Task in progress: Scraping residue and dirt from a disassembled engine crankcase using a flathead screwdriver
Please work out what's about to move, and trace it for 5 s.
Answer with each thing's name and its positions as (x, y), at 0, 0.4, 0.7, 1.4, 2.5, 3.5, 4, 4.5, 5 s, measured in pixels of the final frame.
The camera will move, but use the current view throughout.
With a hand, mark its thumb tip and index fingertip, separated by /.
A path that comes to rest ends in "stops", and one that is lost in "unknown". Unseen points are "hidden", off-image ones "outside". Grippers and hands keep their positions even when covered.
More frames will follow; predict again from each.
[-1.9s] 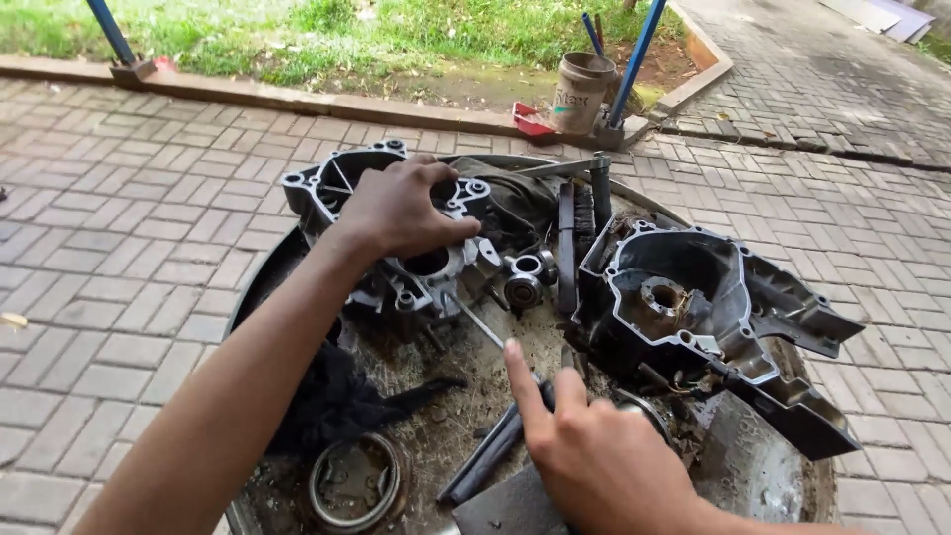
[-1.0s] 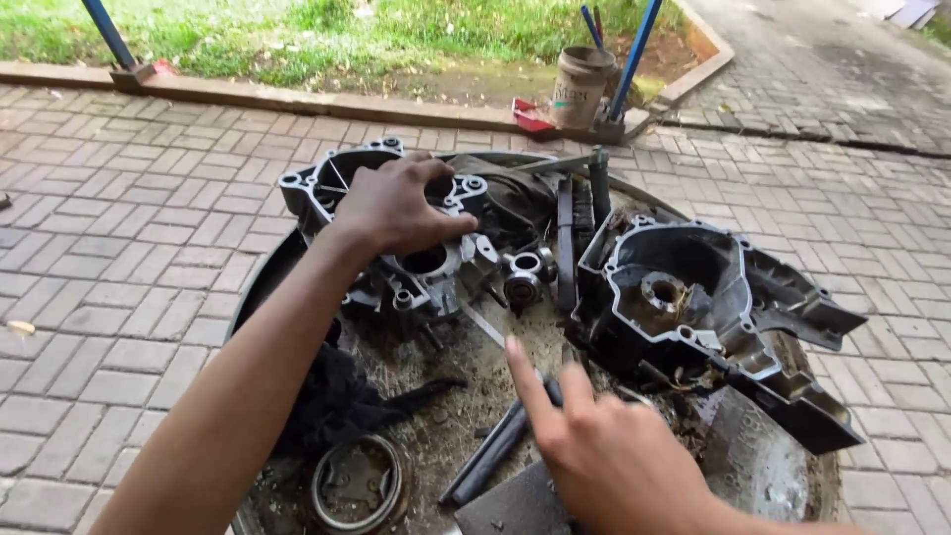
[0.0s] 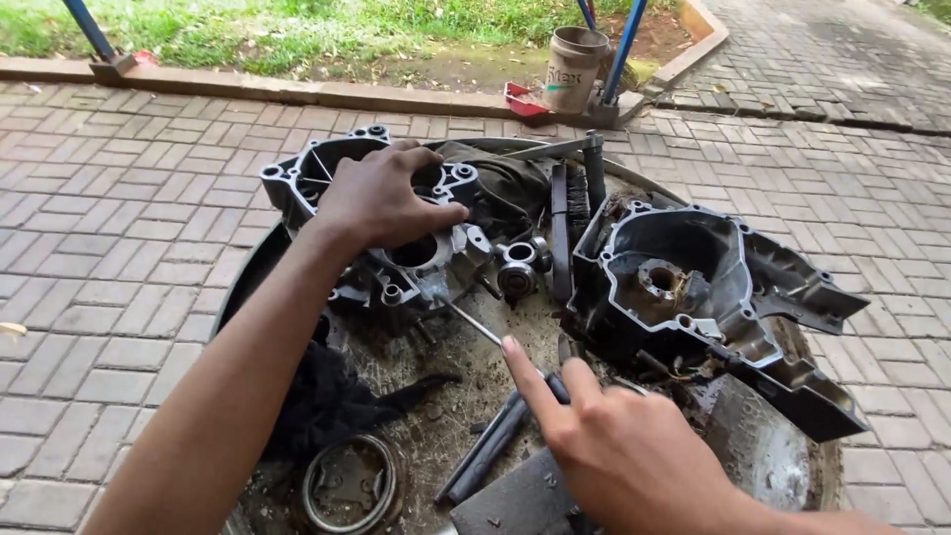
flathead screwdriver with black handle: (513, 351) (505, 339) (507, 361) (504, 352) (497, 342) (498, 332) (497, 338) (494, 327) (501, 340)
right hand: (586, 417)/(510, 343) (569, 400)/(503, 334) (561, 424)/(504, 354) (562, 407)/(501, 341) (558, 412)/(495, 336) (558, 393)/(492, 323) (562, 398)/(497, 332) (567, 391)/(492, 322) (578, 405)/(496, 333)

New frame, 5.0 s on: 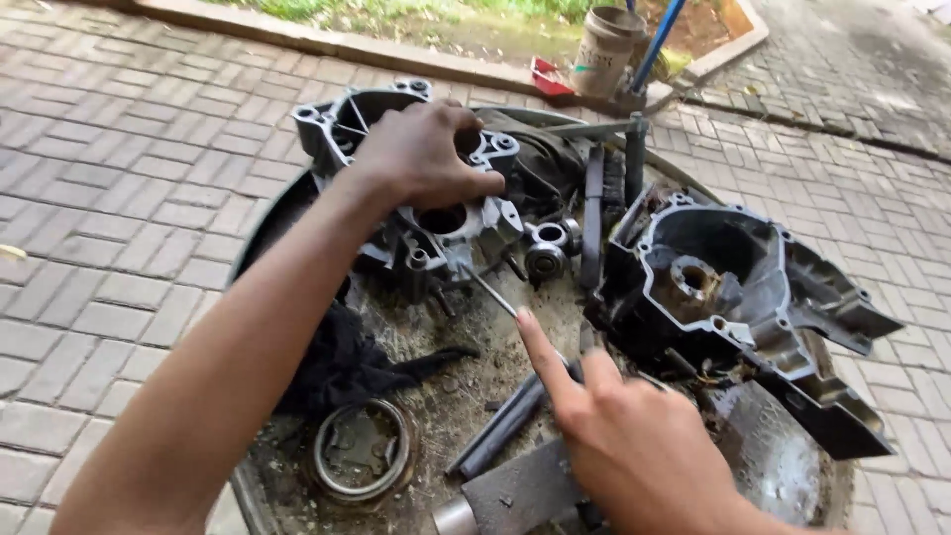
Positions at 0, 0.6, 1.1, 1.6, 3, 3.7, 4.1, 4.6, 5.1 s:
flathead screwdriver with black handle: (526, 322) (523, 336) (524, 320) (522, 322) (566, 292) (570, 316) (548, 323) (546, 340) (538, 335)
left hand: (508, 183)/(482, 127) (507, 185)/(485, 131) (515, 184)/(488, 130) (510, 181)/(487, 129) (517, 193)/(488, 118) (519, 191)/(490, 114) (518, 190)/(491, 114) (519, 202)/(489, 117) (518, 201)/(487, 123)
right hand: (599, 397)/(522, 314) (590, 408)/(520, 333) (585, 378)/(520, 311) (560, 379)/(518, 314) (587, 336)/(574, 276) (602, 365)/(581, 312) (614, 402)/(556, 317) (598, 412)/(549, 336) (573, 406)/(538, 331)

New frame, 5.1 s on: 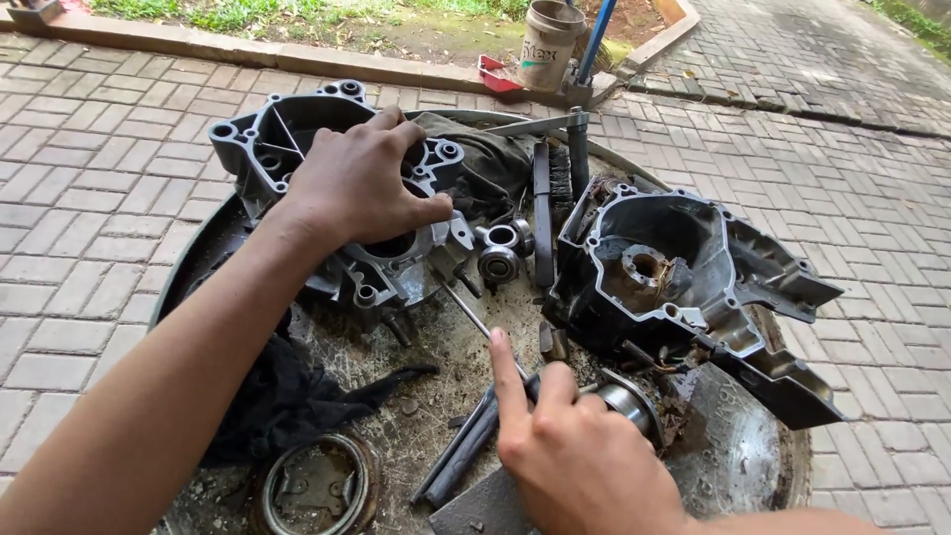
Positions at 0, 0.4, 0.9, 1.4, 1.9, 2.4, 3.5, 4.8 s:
flathead screwdriver with black handle: (496, 342) (503, 347) (496, 341) (499, 341) (498, 354) (498, 351) (491, 337) (497, 377)
right hand: (538, 411)/(497, 337) (549, 407)/(496, 346) (542, 408)/(490, 343) (542, 400)/(494, 335) (538, 415)/(490, 346) (549, 414)/(494, 346) (579, 403)/(490, 324) (530, 411)/(498, 354)

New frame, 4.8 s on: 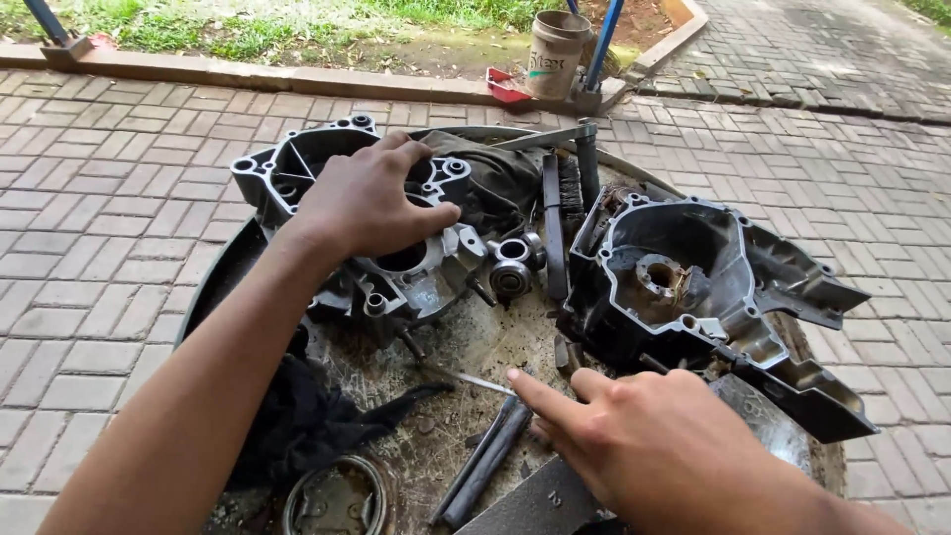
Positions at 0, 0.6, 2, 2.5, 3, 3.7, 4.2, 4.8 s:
flathead screwdriver with black handle: (511, 392) (514, 353) (521, 381) (505, 401) stops
silver crankcase half with studs: (360, 220) (356, 232) (354, 225) (356, 232) (355, 234) (351, 237) (352, 227) (350, 229)
small flat metal scraper blade: hidden hidden hidden outside (562, 532) (507, 427) (453, 311) hidden
left hand: (466, 212)/(437, 143) (453, 230)/(439, 161) (459, 230)/(433, 151) (460, 228)/(435, 156) (454, 232)/(430, 160) (460, 231)/(434, 159) (457, 246)/(433, 153) (461, 247)/(425, 151)
right hand: (543, 431)/(510, 371) (562, 382)/(513, 340) (602, 395)/(587, 368) outside outside (506, 445)/(459, 391) (465, 341)/(456, 293) (485, 345)/(462, 334)

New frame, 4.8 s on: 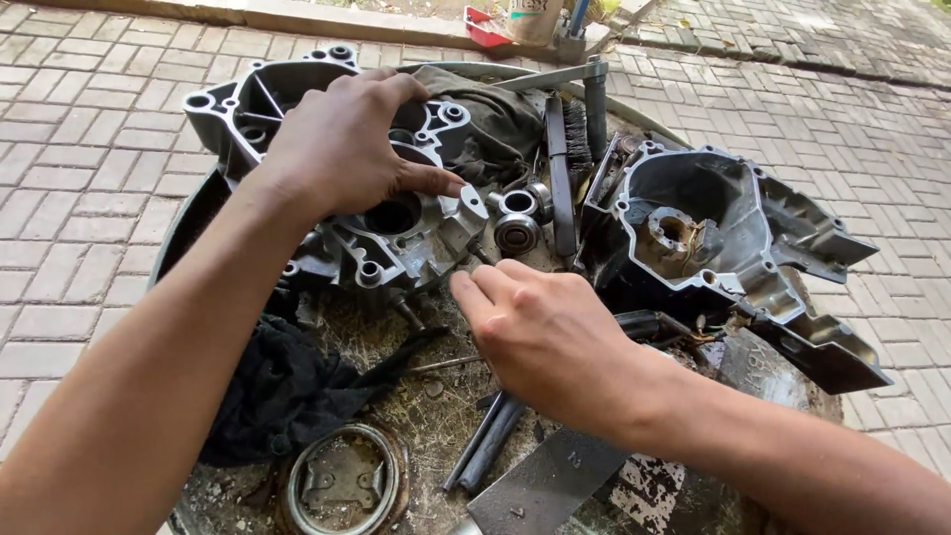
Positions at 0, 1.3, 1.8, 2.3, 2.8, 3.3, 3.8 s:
small flat metal scraper blade: hidden (458, 269) (468, 257) (472, 247) (457, 249) (446, 262) (451, 257)
left hand: (469, 196)/(424, 85) (472, 175)/(401, 78) (470, 172)/(406, 90) stops
right hand: (497, 302)/(470, 291) (500, 296)/(498, 315) (506, 301)/(503, 301) (511, 300)/(513, 293) (489, 293)/(491, 283) (478, 296)/(479, 296) (484, 291)/(477, 296)

